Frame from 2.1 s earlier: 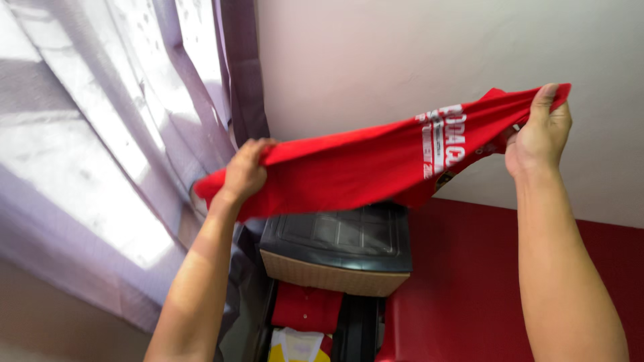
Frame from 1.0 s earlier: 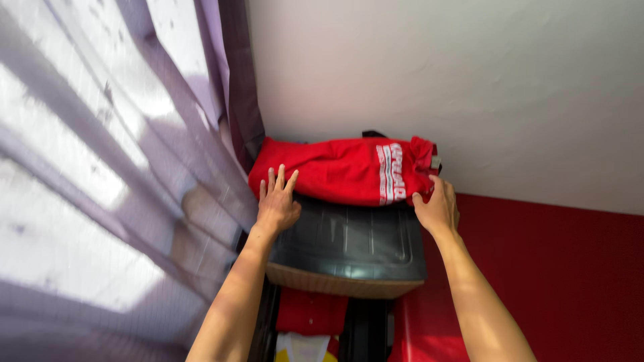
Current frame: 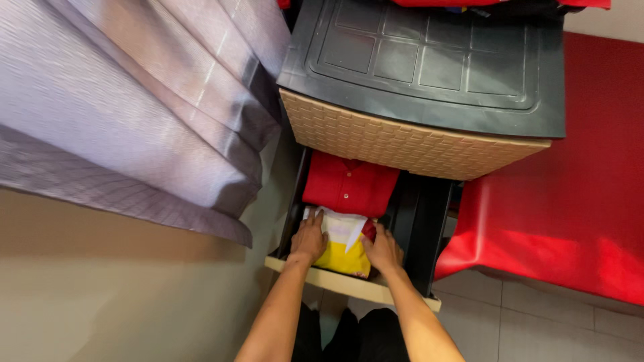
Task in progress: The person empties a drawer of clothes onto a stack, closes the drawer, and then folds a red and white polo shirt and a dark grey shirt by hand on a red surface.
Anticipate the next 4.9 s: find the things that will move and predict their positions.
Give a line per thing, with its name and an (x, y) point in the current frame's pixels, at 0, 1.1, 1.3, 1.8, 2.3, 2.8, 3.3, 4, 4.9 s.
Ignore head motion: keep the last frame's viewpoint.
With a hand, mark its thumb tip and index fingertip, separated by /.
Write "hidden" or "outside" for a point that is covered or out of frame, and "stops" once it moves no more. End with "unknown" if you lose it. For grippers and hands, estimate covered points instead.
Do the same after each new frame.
yellow and white jersey: (340, 244) hidden hidden hidden outside outside stops
dark brown T-shirt: hidden hidden hidden (344, 319) (344, 319) (344, 319) (344, 319) (339, 247) (387, 219)
left hand: (325, 236)/(320, 213) (489, 302)/(446, 158) (479, 326)/(470, 223) (350, 11)/outside outside outside (353, 54)/(361, 19) (316, 238)/(304, 233) (368, 218)/(360, 224)
right hand: (364, 238)/(376, 223) (457, 191)/(436, 181) outside/(609, 45) unknown

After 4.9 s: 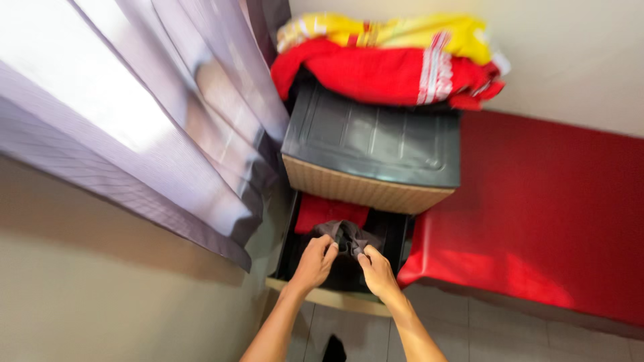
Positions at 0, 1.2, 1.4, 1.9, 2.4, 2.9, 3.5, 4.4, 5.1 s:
dark brown T-shirt: (344, 241) (544, 9) outside (404, 72) (393, 34) stops
olive grey shirt: hidden hidden hidden hidden (329, 242) (329, 242) (334, 276) (351, 244) (627, 333)
left hand: (336, 244)/(331, 249) (345, 108)/(359, 88) (341, 7)/outside (362, 92)/(348, 64) (342, 83)/(342, 61) (315, 235)/(313, 229) (322, 269)/(314, 275) (369, 230)/(367, 233) (454, 211)/(434, 141)
right hand: (361, 254)/(365, 256) outside outside (486, 102)/(499, 105) (467, 102)/(479, 99) (360, 246)/(363, 246) (349, 272)/(354, 287) (367, 244)/(366, 236) (546, 122)/(526, 137)

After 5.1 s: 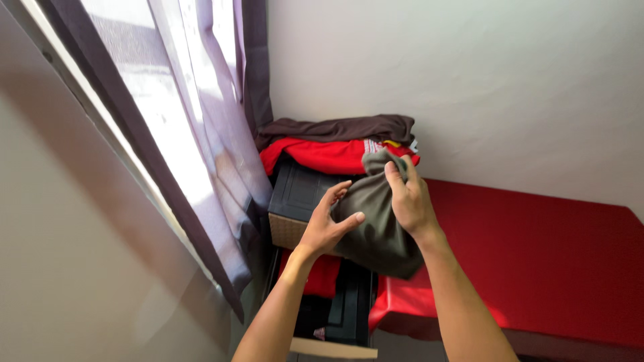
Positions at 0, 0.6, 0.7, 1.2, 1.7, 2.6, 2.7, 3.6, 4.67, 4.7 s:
olive grey shirt: (377, 221) (368, 206) (364, 199) (357, 157) (345, 85) (350, 149) (352, 149) hidden hidden hidden
black shirt with white logo: (314, 320) (314, 320) (314, 320) (314, 320) (314, 320) (314, 320) (314, 320) (314, 320) (312, 336) (311, 334)
left hand: (365, 221)/(350, 182) (361, 194)/(365, 192) (359, 190)/(359, 195) (333, 163)/(355, 170) (358, 124)/(330, 95) (283, 149)/(284, 144) (285, 149)/(284, 144) (294, 242)/(296, 239) (303, 327)/(296, 333) (303, 325)/(297, 329)
right hand: (392, 163)/(392, 174) (384, 161)/(383, 172) (377, 156)/(372, 163) (386, 82)/(378, 95) (371, 38)/(359, 40) (413, 156)/(427, 152) (412, 157)/(425, 152) (346, 249)/(347, 249) (324, 333)/(328, 340) (324, 332)/(329, 339)

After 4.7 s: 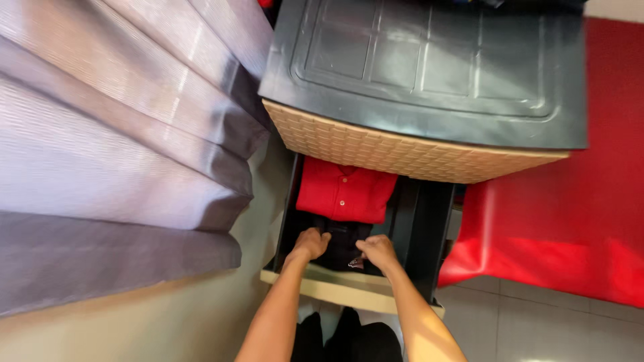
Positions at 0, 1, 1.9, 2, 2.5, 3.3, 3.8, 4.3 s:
black shirt with white logo: (341, 248) hidden outside outside outside stops
plain red buttoned polo: (345, 191) (345, 191) (345, 191) (345, 191) (345, 191) (361, 153) (359, 171) (363, 171)

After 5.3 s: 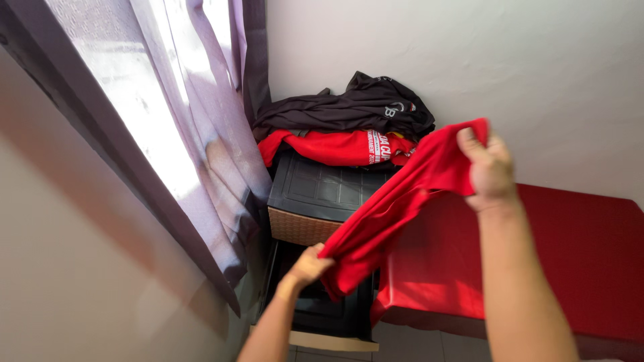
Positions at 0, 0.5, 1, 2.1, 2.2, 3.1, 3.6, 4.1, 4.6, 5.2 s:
plain red buttoned polo: (397, 206) (370, 160) (353, 190) (346, 188) stops
dark buttoned polo with crest: hidden (311, 262) (311, 262) (313, 281) (315, 280) (322, 279) (375, 226) (402, 233) (410, 153) (360, 189)
left hand: (334, 261)/(340, 250) (280, 143)/(292, 129) (281, 174)/(282, 169) (303, 279)/(291, 264) (309, 274)/(293, 258) (318, 276)/(317, 256) (342, 286)/(342, 261) (294, 236)/(290, 211) (274, 104)/(286, 94) (292, 195)/(298, 169)
right hand: (466, 128)/(456, 127) (509, 154)/(512, 154) (422, 217)/(432, 209) (321, 276)/(327, 264) (319, 273)/(325, 258) (335, 255)/(335, 242) (423, 177)/(416, 172) (552, 183)/(544, 180) (552, 155)/(543, 154) (438, 219)/(450, 216)

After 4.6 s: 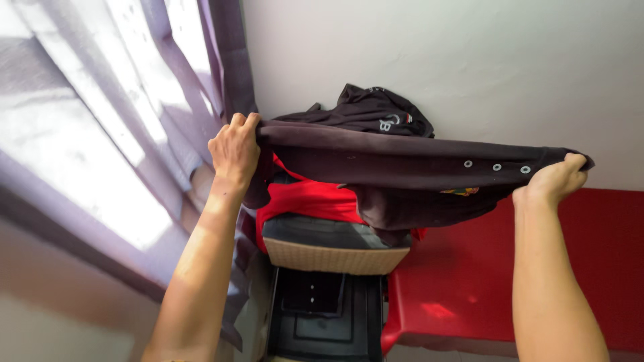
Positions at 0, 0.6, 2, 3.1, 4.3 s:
dark buttoned polo with crest: (402, 171) (359, 208) (342, 195) stops
navy black buttoned polo: (312, 294) (312, 294) (332, 278) (337, 308) (388, 139)
left hand: (245, 134)/(256, 121) (285, 222)/(289, 193) (318, 263)/(307, 263) (341, 325)/(346, 306) (257, 142)/(272, 126)
right hand: (571, 155)/(560, 154) (448, 231)/(462, 226) (343, 267)/(350, 266) (340, 283)/(339, 275) (528, 104)/(519, 108)

